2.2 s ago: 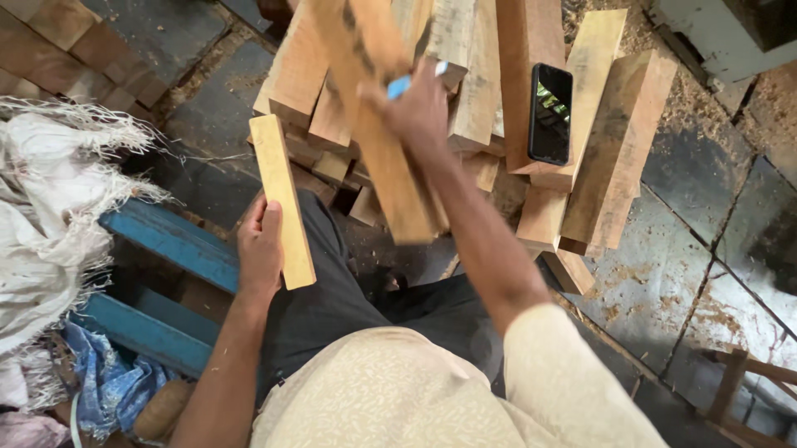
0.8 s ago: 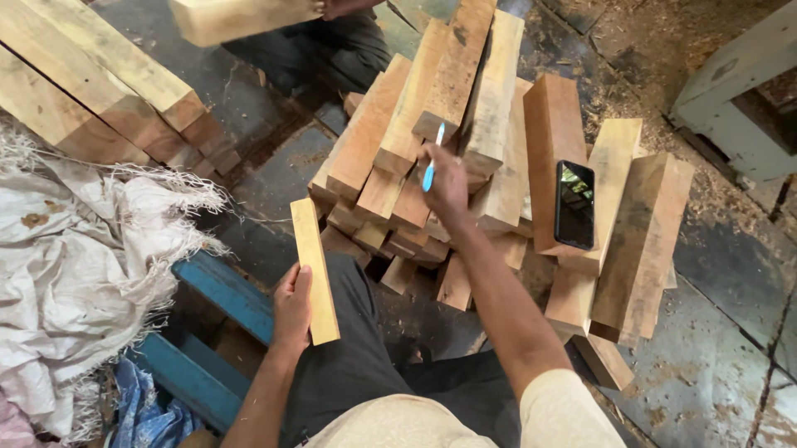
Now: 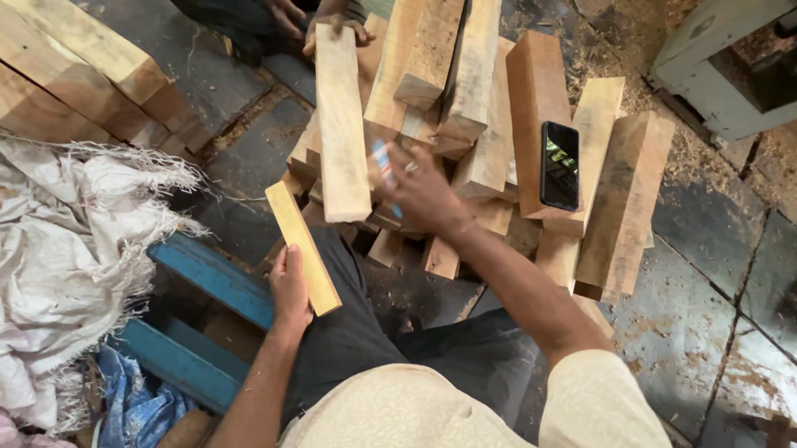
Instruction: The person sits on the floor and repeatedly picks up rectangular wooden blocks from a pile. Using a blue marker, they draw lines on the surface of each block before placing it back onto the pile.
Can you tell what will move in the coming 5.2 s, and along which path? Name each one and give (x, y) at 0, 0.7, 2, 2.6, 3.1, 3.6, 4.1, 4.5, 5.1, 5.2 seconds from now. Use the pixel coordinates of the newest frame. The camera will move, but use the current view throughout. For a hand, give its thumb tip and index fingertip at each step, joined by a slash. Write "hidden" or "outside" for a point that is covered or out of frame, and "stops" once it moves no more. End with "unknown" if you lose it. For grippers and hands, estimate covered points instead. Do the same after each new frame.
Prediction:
yellow wooden straightedge: (303, 248) (274, 253) (404, 217) (439, 218) (435, 218) (441, 215) (436, 215) stops
blue marker: (387, 177) (383, 113) (472, 242) (466, 248) (494, 245) (510, 235) (467, 235) (470, 232) (479, 227) (477, 226)
pale wooden block: (341, 122) (337, 146) (440, 230) (450, 230) (462, 227) stops
left hand: (291, 246)/(306, 241) (263, 254)/(277, 247) (403, 224)/(408, 217) (439, 220)/(439, 216) (436, 222)/(433, 216) stops
right hand: (395, 204)/(370, 177) (367, 188)/(362, 137) (417, 244)/(457, 233) (416, 247)/(454, 232) (450, 273)/(495, 223) (516, 227)/(497, 213) (449, 233)/(452, 224) (459, 226)/(460, 217) (471, 219)/(466, 211) (470, 218)/(465, 210)

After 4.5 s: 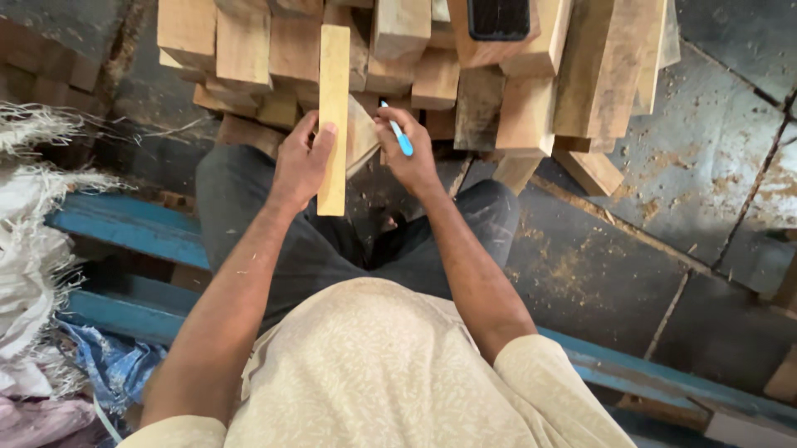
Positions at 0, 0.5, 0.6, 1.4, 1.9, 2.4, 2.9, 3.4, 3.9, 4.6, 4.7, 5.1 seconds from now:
yellow wooden straightedge: (333, 121) (334, 124) (334, 125) (337, 125) (336, 121) (335, 120) (337, 120) (335, 119) (232, 160) (304, 122) stops
blue marker: (396, 128) (397, 123) (394, 121) (380, 152) (413, 141) (383, 109) (381, 113) (392, 218) (338, 117) (369, 142) (367, 142) (382, 129)
pale wooden block: (359, 134) (359, 134) (359, 134) (359, 134) (359, 134) (359, 134) (359, 134) (359, 134) (324, 150) (343, 129) stops
left hand: (331, 127)/(331, 118) (334, 129)/(333, 118) (334, 130)/(332, 119) (336, 130)/(333, 121) (336, 127)/(332, 118) (336, 127)/(333, 119) (337, 125)/(333, 115) (330, 126)/(329, 117) (218, 161)/(236, 156) (297, 124)/(312, 119) (300, 122)/(314, 116) (305, 126)/(313, 117)
right hand: (378, 125)/(380, 111) (381, 116)/(377, 104) (380, 114)/(376, 103) (362, 153)/(361, 146) (386, 141)/(383, 135) (363, 109)/(366, 98) (363, 110)/(363, 99) (373, 220)/(368, 211) (345, 157)/(321, 107) (338, 172)/(367, 120) (337, 174)/(365, 121) (367, 134)/(366, 113)

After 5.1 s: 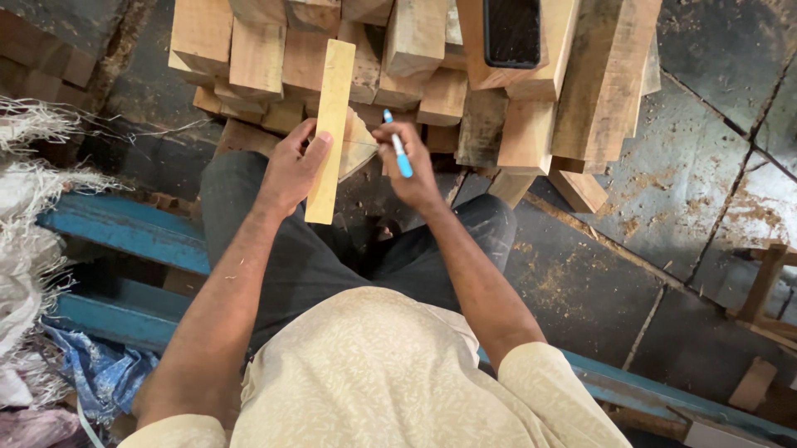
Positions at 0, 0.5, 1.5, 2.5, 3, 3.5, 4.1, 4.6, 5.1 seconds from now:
yellow wooden straightedge: (330, 132) (332, 131) (335, 135) (183, 113) (151, 162) (210, 108) (319, 119) (337, 121) (338, 117)
blue marker: (397, 143) (393, 132) (389, 133) (300, 208) (357, 137) (358, 179) (374, 153) (371, 161) (394, 166)
pale wooden block: (356, 142) (356, 142) (356, 142) (356, 142) (383, 180) (343, 141) (354, 128) (359, 133) (350, 134)
left hand: (328, 136)/(333, 127) (331, 136)/(335, 128) (335, 139)/(334, 131) (189, 127)/(213, 124) (139, 168)/(164, 155) (201, 126)/(220, 109) (313, 127)/(325, 120) (332, 125)/(335, 115) (334, 122)/(334, 112)
right hand: (383, 147)/(383, 126) (378, 125)/(373, 112) (369, 131)/(366, 124) (311, 215)/(312, 203) (353, 183)/(355, 156) (325, 174)/(367, 125) (339, 171)/(379, 138) (340, 180)/(373, 150) (379, 168)/(393, 151)

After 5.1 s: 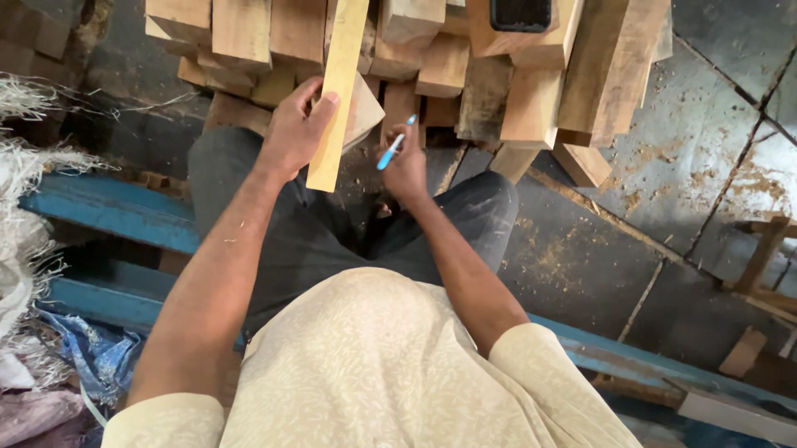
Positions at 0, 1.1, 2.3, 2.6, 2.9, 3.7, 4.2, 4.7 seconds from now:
yellow wooden straightedge: (337, 92) (339, 92) (338, 88) (225, 98) (231, 141) (248, 149) (302, 161) (322, 173)
blue marker: (396, 143) (403, 89) (408, 33) (409, 96) (382, 136) (367, 178) (378, 181) (376, 184)
pale wooden block: (362, 112) (362, 112) (362, 112) (362, 112) (340, 134) (306, 164) (330, 161) (344, 173)
left hand: (334, 97)/(333, 86) (336, 95)/(335, 85) (331, 91)/(329, 78) (223, 103)/(239, 98) (218, 145)/(235, 133) (241, 160)/(255, 147) (297, 175)/(306, 159) (316, 186)/(314, 167)
right hand: (380, 145)/(395, 127) (385, 82)/(381, 72) (382, 35)/(378, 36) (379, 112)/(391, 78) (347, 157)/(372, 124) (327, 195)/(352, 162) (340, 199)/(366, 164) (338, 203)/(364, 167)

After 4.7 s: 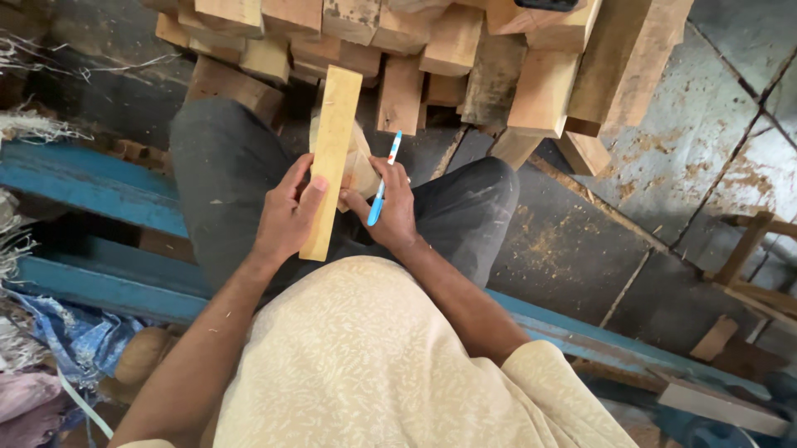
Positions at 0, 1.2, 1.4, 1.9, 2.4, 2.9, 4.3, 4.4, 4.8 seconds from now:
yellow wooden straightedge: (329, 164) (286, 95) (332, 108) (340, 118) (344, 118) (345, 115) (353, 117) (350, 118) (354, 125)
blue marker: (385, 178) (390, 124) (385, 138) (388, 143) (413, 116) (409, 116) (423, 86) (416, 123) (401, 152)
pale wooden block: (355, 168) (354, 112) (363, 122) (365, 128) (375, 134) stops
left hand: (322, 179)/(319, 156) (284, 106)/(293, 93) (326, 120)/(333, 104) (341, 127)/(346, 115) (343, 124)/(349, 114) (344, 124)/(345, 107) (351, 124)/(348, 105) stops
right hand: (344, 196)/(373, 159) (331, 146)/(385, 102) (342, 155)/(388, 112) (353, 166)/(388, 120) (398, 108)/(392, 94) (388, 109)/(387, 96) (395, 85)/(391, 88) (390, 120)/(387, 118) (360, 170)/(400, 137)

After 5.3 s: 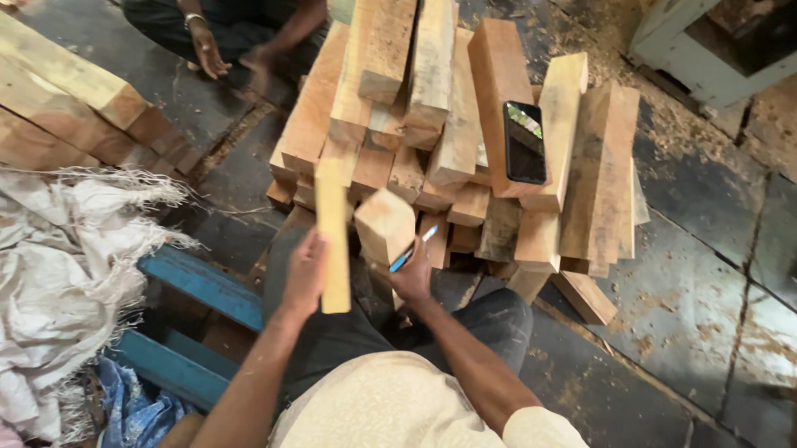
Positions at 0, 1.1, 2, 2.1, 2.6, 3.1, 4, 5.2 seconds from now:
yellow wooden straightedge: (333, 236) (238, 272) (162, 270) (174, 252) (236, 155) (161, 261) (167, 266) (334, 220)
blue marker: (413, 249) (336, 141) (287, 156) (277, 162) (354, 192) (330, 158) (286, 178) (413, 215)
pale wooden block: (385, 231) (299, 181) (243, 183) (245, 172) (292, 88) (265, 110) (265, 110) hidden
pale yellowish wooden block: (65, 67) (65, 67) (65, 67) (65, 67) (65, 67) (170, 90) (319, 123) (375, 222)
left hand: (325, 240)/(334, 229) (217, 272)/(251, 274) (146, 280)/(177, 262) (157, 262)/(182, 248) (227, 163)/(239, 158) (143, 269)/(169, 255) (145, 273)/(176, 260) (328, 221)/(333, 214)
right hand: (375, 265)/(410, 233) (304, 133)/(316, 148) (256, 156)/(288, 149) (254, 170)/(285, 147) (334, 193)/(343, 182) (306, 151)/(313, 150) (323, 183)/(291, 178) (352, 240)/(391, 217)

